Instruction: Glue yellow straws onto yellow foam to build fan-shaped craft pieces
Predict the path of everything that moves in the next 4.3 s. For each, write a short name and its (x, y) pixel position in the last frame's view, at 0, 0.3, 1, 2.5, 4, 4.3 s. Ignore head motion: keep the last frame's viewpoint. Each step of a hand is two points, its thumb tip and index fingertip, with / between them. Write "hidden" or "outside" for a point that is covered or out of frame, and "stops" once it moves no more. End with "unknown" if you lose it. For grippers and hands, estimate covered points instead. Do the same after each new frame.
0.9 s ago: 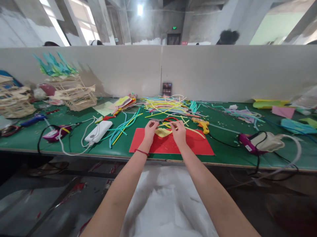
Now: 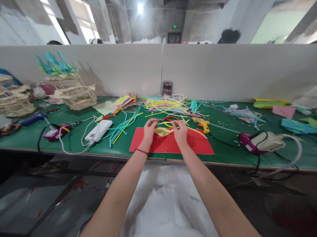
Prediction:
pale yellow straw: (181, 126) (182, 126) (184, 128) (188, 130) (175, 128) (176, 133)
left hand: (157, 122)/(156, 121) (155, 122)/(156, 122) (165, 124)/(163, 126) (149, 122)/(153, 125) (155, 120)/(158, 121) (144, 119)/(149, 121)
right hand: (173, 122)/(171, 123) (175, 121)/(174, 123) (167, 124)/(167, 126) (178, 124)/(177, 125) (166, 126)/(166, 128) (167, 132)/(167, 135)

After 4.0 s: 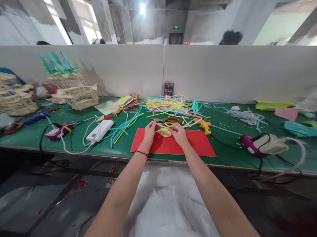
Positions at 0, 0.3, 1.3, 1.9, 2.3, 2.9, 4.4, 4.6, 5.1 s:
pale yellow straw: (176, 129) (177, 134) (178, 137) stops
left hand: (156, 121)/(159, 122) (146, 119)/(150, 121) (150, 123)/(153, 125) (160, 141)/(160, 132) (150, 135)/(153, 129) (156, 137)/(156, 129) (153, 130)/(157, 128) stops
right hand: (167, 127)/(168, 129) (168, 133)/(168, 136) (167, 139)/(167, 141) stops

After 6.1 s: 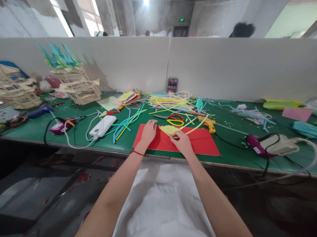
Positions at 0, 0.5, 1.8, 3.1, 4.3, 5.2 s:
pale yellow straw: (182, 135) (182, 135) (186, 133) (177, 127) (182, 130) (182, 130)
left hand: (155, 125)/(158, 122) (165, 135)/(166, 128) (169, 139)/(170, 132) (169, 140)/(170, 132) (169, 140)/(171, 132) (168, 138)/(169, 130)
right hand: (172, 137)/(172, 139) (172, 137)/(172, 139) (174, 134)/(172, 136) (172, 134)/(172, 135) (180, 137)/(176, 131) (181, 137)/(177, 132)

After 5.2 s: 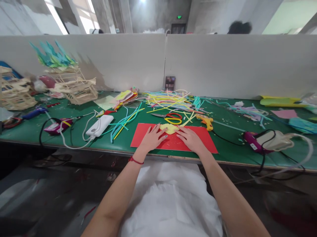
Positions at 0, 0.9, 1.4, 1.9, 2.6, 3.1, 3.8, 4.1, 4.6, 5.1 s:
yellow fan-shaped foam piece with attached straw: (169, 128) (169, 128) (169, 128) (169, 128) (169, 128) (172, 129) (172, 128) (172, 128) (173, 129) (168, 120)
orange hot glue gun: (207, 121) (207, 120) (212, 106) (204, 111) (192, 118) (190, 119) (191, 118) (194, 116) stops
left hand: (165, 137)/(166, 129) (165, 137)/(167, 131) (165, 137)/(167, 131) (165, 137)/(167, 131) (160, 120)/(160, 124) (167, 129)/(162, 127) (166, 130)/(165, 126) (167, 129)/(166, 124) (169, 129)/(165, 127) (165, 122)/(161, 121)
right hand: (178, 135)/(174, 131) (207, 122)/(211, 123) (216, 113)/(214, 112) unknown

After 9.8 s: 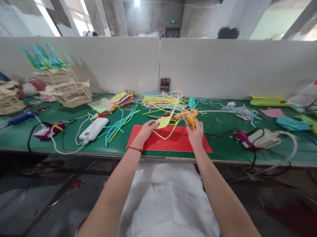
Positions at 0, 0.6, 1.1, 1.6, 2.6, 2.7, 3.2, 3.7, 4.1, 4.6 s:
yellow fan-shaped foam piece with attached straw: (163, 122) (164, 122) (164, 122) (164, 123) (156, 116) (156, 117) (160, 119) (159, 119) (159, 121) (164, 130)
orange hot glue gun: (189, 117) (191, 116) (192, 117) (193, 117) (194, 117) (189, 117) (183, 119) (194, 116) (197, 125) (199, 126)
left hand: (160, 125)/(158, 122) (161, 125)/(158, 123) (161, 125)/(159, 123) (161, 126)/(159, 123) (155, 120)/(152, 119) (156, 121)/(153, 119) (162, 122)/(160, 120) (160, 118)/(159, 119) (161, 125)/(161, 122) (166, 133)/(159, 130)
right hand: (187, 123)/(192, 117) (189, 124)/(194, 117) (189, 124)/(194, 118) (190, 124)/(195, 118) (188, 123)/(196, 118) (185, 124)/(192, 118) (181, 125)/(185, 118) (190, 124)/(196, 118) (193, 128)/(201, 125) (178, 137)/(176, 138)

